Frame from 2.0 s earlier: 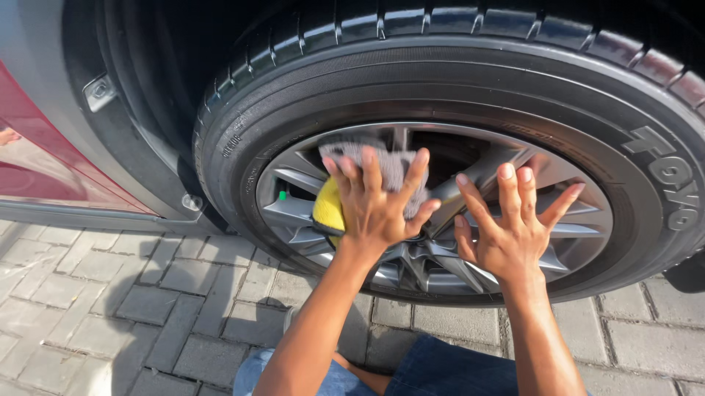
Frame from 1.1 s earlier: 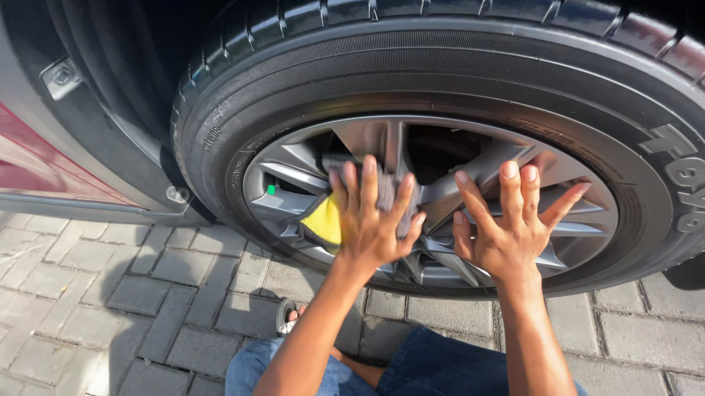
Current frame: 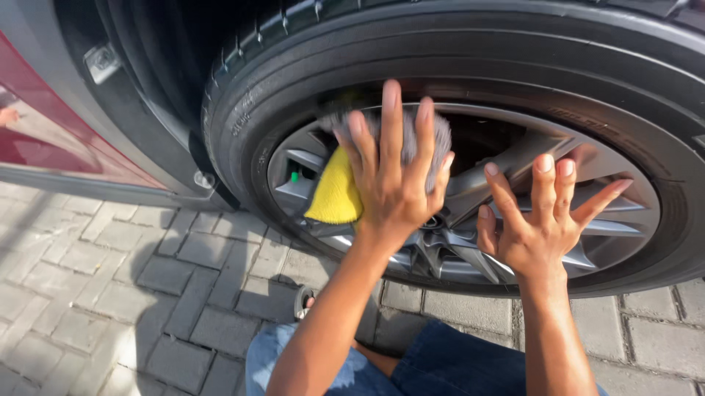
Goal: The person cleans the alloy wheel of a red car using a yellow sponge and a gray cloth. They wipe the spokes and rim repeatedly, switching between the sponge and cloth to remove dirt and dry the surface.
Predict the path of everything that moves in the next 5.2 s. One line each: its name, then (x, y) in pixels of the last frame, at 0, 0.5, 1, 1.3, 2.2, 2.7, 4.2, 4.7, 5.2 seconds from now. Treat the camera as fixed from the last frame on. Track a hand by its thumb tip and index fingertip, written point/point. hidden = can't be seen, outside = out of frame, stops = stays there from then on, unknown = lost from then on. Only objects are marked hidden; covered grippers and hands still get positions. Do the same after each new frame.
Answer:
gray and yellow microfiber cloth: (371, 168) (279, 169) (353, 203) (276, 188) (306, 210) (302, 213) (351, 260) (369, 317) (483, 162)
left hand: (450, 159)/(430, 107) (347, 155)/(351, 145) (414, 199)/(421, 194) (325, 191)/(313, 170) (372, 216)/(354, 185) (344, 222)/(335, 189) (369, 263)/(359, 239) (334, 318)/(348, 319) (546, 206)/(563, 145)
right hand: (487, 200)/(481, 162) (488, 198)/(481, 165) (488, 198)/(483, 165) (487, 198)/(481, 165) (486, 202)/(483, 165) (486, 201)/(479, 164) (481, 207)/(476, 172) (546, 248)/(552, 215) (585, 232)/(566, 213)

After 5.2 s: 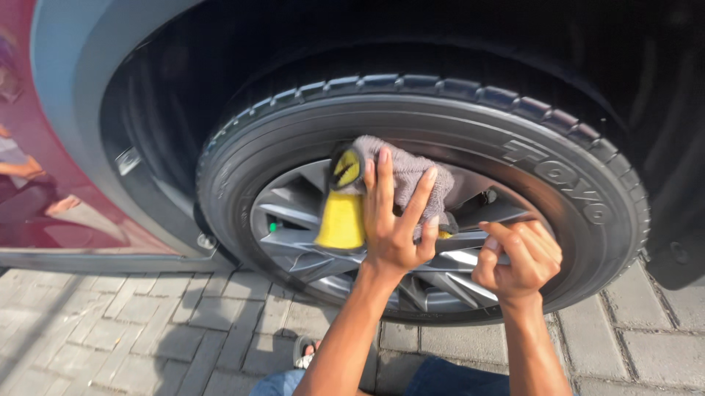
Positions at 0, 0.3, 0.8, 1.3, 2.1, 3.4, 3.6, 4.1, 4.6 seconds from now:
gray and yellow microfiber cloth: (383, 191) (412, 214) (414, 209) (411, 206) (407, 228) (417, 199) (407, 223) stops
left hand: (434, 217)/(433, 172) (450, 220)/(417, 186) (456, 216)/(432, 179) (464, 212)/(454, 178) (448, 248)/(450, 224) (462, 206)/(465, 178) (450, 241)/(445, 212) (447, 236)/(447, 211) (446, 243)/(445, 218)

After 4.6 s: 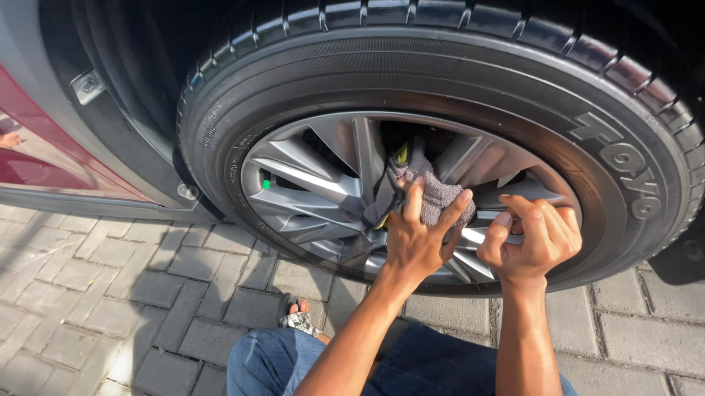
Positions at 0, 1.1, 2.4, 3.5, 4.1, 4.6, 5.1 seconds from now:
gray and yellow microfiber cloth: (420, 194) (406, 194) (336, 169) (293, 180) (270, 168) (281, 169) (280, 168)
left hand: (460, 221)/(466, 196) (440, 230)/(433, 197) (388, 178)/(363, 140) (319, 187)/(309, 170) (309, 186)/(293, 153) (324, 185)/(308, 151) (320, 183)/(305, 148)
right hand: (517, 216)/(504, 200) (516, 214)/(504, 202) (512, 217)/(499, 204) (513, 216)/(498, 204) (505, 216)/(492, 202) (471, 208)/(487, 178) (457, 199)/(477, 165)

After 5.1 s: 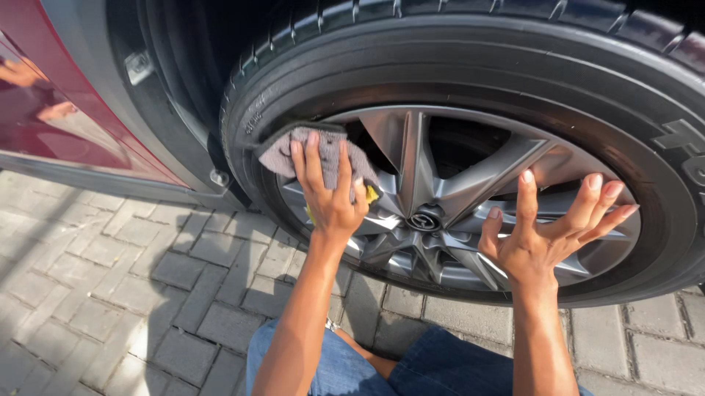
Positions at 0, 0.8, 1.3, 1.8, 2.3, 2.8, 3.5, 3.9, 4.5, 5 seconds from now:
gray and yellow microfiber cloth: (317, 163) (334, 206) (331, 208) (351, 215) (345, 218) (338, 232) (360, 275) (418, 339) (418, 323) (354, 301)
left hand: (357, 180)/(344, 144) (359, 217)/(352, 197) (355, 216)/(335, 195) (378, 222)/(365, 197) (367, 239)/(357, 220) (360, 241)/(341, 221) (375, 293)/(371, 264) (388, 308)/(389, 288) (388, 298)/(390, 268) (343, 283)/(362, 255)
right hand: (498, 204)/(523, 170) (496, 206)/(525, 174) (495, 206)/(526, 175) (494, 206)/(527, 176) (493, 207)/(524, 175) (495, 204)/(526, 173) (494, 208)/(516, 173) (453, 280)/(446, 275) (424, 331)/(414, 264) (323, 348)/(357, 272)

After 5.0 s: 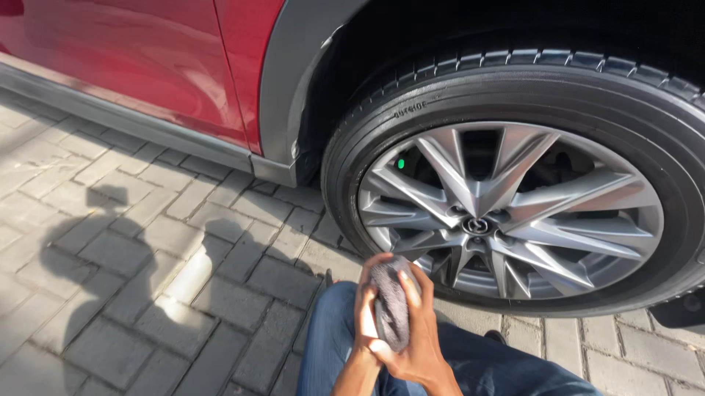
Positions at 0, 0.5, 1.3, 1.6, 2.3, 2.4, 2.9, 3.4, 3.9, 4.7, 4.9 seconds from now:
gray and yellow microfiber cloth: (391, 300) (430, 287) (539, 248) (566, 246) (579, 239) (540, 247) (511, 257) (554, 235) (523, 237) (549, 240) (545, 239)
left hand: (377, 285)/(389, 260) (404, 288)/(412, 241) (430, 235)/(430, 201) (437, 240)/(431, 204) (433, 243)/(428, 204) (427, 235)/(430, 204) (430, 237)/(431, 204) (431, 240)/(430, 202) (426, 239)/(430, 201) (434, 242)/(435, 205) (433, 241)/(434, 204)
right hand: (369, 344)/(400, 273) (434, 293)/(438, 265) (512, 244)/(534, 226) (540, 245)/(570, 223) (559, 252)/(598, 228) (527, 252)/(544, 229) (475, 249)/(499, 233) (534, 240)/(576, 214) (511, 240)/(533, 210) (528, 239)/(561, 215) (529, 239)/(552, 211)

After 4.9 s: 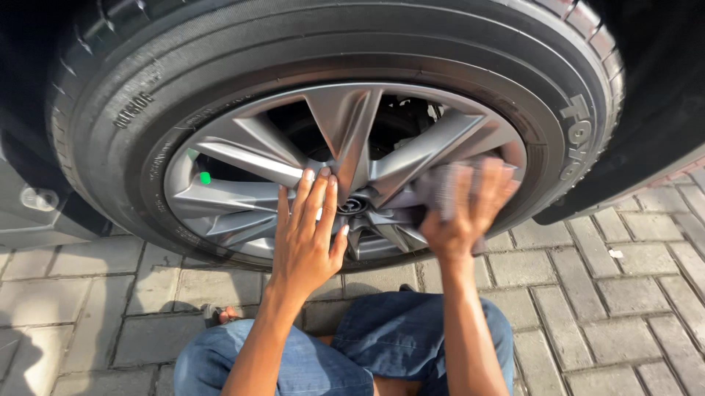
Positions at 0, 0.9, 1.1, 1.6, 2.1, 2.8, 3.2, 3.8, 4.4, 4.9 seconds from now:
gray and yellow microfiber cloth: (457, 196) (453, 195) (443, 199) (485, 184) (456, 193) (453, 197) (445, 198) (448, 195) (478, 173) (428, 173)
right hand: (442, 197)/(461, 165) (436, 198)/(454, 168) (417, 200)/(434, 175) (464, 186)/(505, 160) (438, 198)/(462, 163) (433, 194)/(459, 164) (422, 200)/(437, 168) (425, 197)/(451, 165) (475, 213)/(488, 178) (399, 192)/(415, 164)

